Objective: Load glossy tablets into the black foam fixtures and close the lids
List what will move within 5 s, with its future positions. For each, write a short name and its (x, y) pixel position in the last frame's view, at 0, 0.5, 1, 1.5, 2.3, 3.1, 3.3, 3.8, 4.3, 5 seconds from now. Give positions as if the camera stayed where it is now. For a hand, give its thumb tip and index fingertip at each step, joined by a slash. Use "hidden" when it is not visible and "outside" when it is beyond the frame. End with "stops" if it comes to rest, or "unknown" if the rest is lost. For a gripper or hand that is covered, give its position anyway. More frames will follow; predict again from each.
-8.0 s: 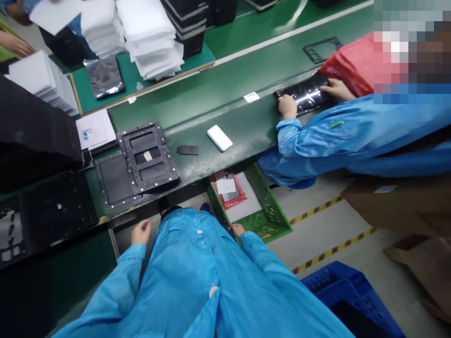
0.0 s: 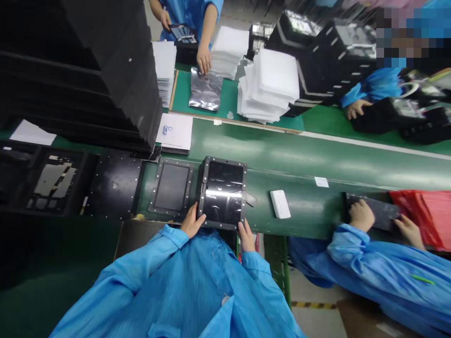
glossy black tablet: (223, 192) (221, 194) (222, 198) (224, 196) (223, 190) (229, 183) (229, 183) hidden hidden hidden
black fixture frame with three windows: (223, 193) (217, 197) (217, 202) (217, 199) (227, 191) (227, 191) (227, 191) hidden hidden hidden
black fixture lid with two stickers: (171, 187) (171, 187) (171, 187) (171, 187) (172, 185) (203, 192) (215, 200) (227, 196) stops
black fixture lid with small sticker: (115, 186) (115, 186) (115, 186) (115, 186) (115, 186) (115, 186) (115, 186) (115, 186) (121, 184) (140, 199)
left hand: (203, 215)/(196, 202) (204, 207)/(194, 193) (208, 163)/(203, 159) (219, 231)/(224, 227) (174, 199)/(172, 189) (215, 224)/(216, 210) (230, 225)/(228, 208) (233, 222)/(230, 204) (141, 180)/(135, 169) (123, 202)/(121, 199)
right hand: (239, 221)/(239, 212) (235, 214)/(236, 201) (240, 168)/(236, 165) (235, 168)/(233, 160) (220, 198)/(215, 188) (223, 205)/(212, 201) (237, 203)/(225, 204) (253, 201)/(246, 196) (239, 199)/(241, 185) (154, 200)/(156, 195)

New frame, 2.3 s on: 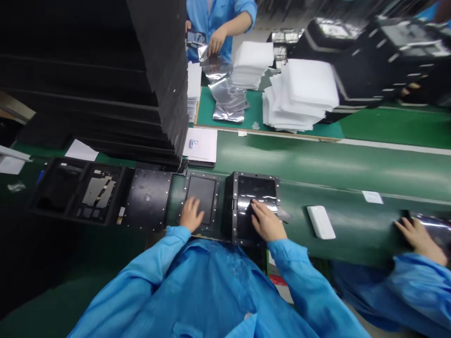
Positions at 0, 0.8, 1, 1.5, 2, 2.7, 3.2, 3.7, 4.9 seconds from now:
glossy black tablet: (255, 207) (261, 199) (261, 199) hidden hidden hidden hidden hidden (248, 210)
black fixture lid with two stickers: (200, 199) (238, 210) (251, 219) (262, 215) (259, 212) (259, 212) hidden hidden hidden
black fixture lid with small sticker: (149, 199) (149, 199) (149, 199) (149, 199) (153, 196) (172, 211) (253, 212) (251, 210) hidden
flat metal strip tool: (284, 216) (284, 216) (284, 216) (284, 216) (284, 216) (284, 216) (284, 216) (278, 212) (307, 219)
left hand: (203, 213)/(200, 202) (254, 246)/(253, 230) (269, 248)/(266, 229) (270, 243)/(266, 223) (173, 194)/(167, 183) (155, 214)/(152, 210) (237, 211)/(225, 197) (282, 229)/(273, 206) (238, 209)/(227, 194)
right hand: (253, 215)/(246, 204) (263, 226)/(247, 219) (279, 225)/(262, 223) (294, 222)/(283, 215) (277, 219)/(277, 203) (185, 215)/(186, 209) (274, 231)/(277, 218) (277, 214)/(279, 206) (275, 224)/(278, 202)

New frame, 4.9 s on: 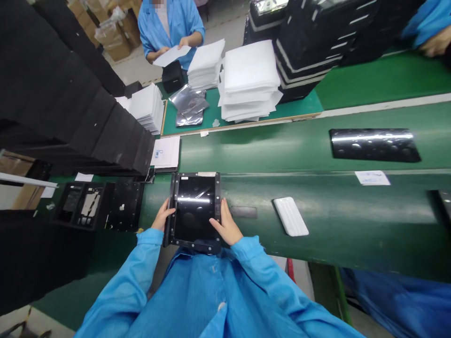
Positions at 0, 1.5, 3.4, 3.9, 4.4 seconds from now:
glossy black tablet: (195, 208) (64, 206) hidden hidden hidden
black foam tray: hidden hidden hidden outside (63, 212)
left hand: (175, 208)/(175, 196) (62, 218)/(65, 209) unknown
right hand: (209, 219)/(219, 198) (94, 217)/(102, 217) unknown

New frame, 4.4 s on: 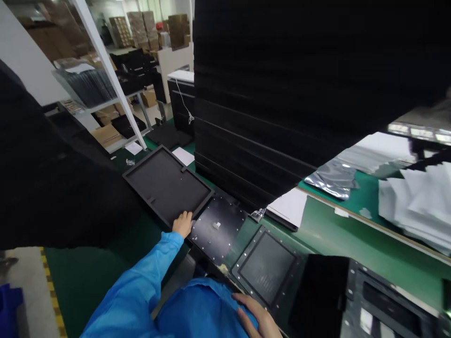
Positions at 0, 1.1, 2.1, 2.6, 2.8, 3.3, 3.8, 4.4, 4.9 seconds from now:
black fixture frame with three windows: (391, 310) (391, 310) (391, 310) (391, 310) (391, 310) (391, 310) (391, 310) outside (364, 327)
black foam tray: (168, 186) (167, 178) (190, 192) stops
glossy black tablet: hidden outside outside (444, 298) outside outside outside (355, 330) (363, 323)
left hand: (189, 218)/(189, 214) (185, 207)/(180, 203) (238, 268)/(232, 261) (232, 318)/(224, 310) (233, 322)/(227, 314) (257, 287)/(257, 283) (271, 302)/(273, 300) (292, 319)/(287, 283) (358, 255)/(336, 241)
right hand: (237, 307)/(230, 294) (242, 297)/(234, 285) outside (446, 311)/(447, 314) (446, 298)/outside outside outside outside (427, 305)/(415, 289)

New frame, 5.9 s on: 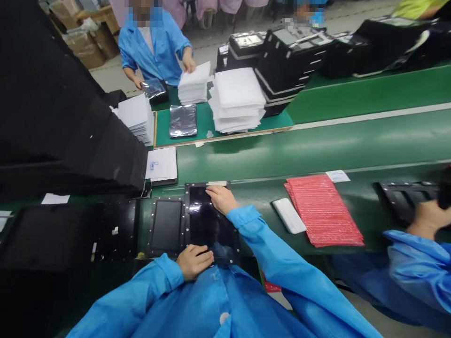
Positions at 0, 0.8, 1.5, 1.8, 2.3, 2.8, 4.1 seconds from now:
black fixture frame with three windows: (210, 222) (221, 210) (221, 210) hidden hidden hidden hidden
black fixture lid with small sticker: (166, 225) (172, 224) (199, 229) (213, 223) (212, 221) (212, 221) hidden
black fixture lid with white sticker: (118, 230) (118, 230) (118, 230) (118, 230) (121, 230) (130, 237) (211, 225)
glossy black tablet: (210, 222) (194, 218) hidden hidden hidden hidden hidden
left hand: (206, 263)/(214, 260) (162, 231)/(155, 223) (223, 266)/(220, 239) (235, 259)/(231, 232) (107, 227)/(100, 226) (116, 239)/(115, 234) (244, 244)/(227, 214)
right hand: (210, 195)/(202, 193) (198, 245)/(195, 244) (220, 233)/(211, 226) (233, 226)/(227, 220) (154, 229)/(154, 225) (133, 239)/(141, 240) (243, 223)/(242, 217)

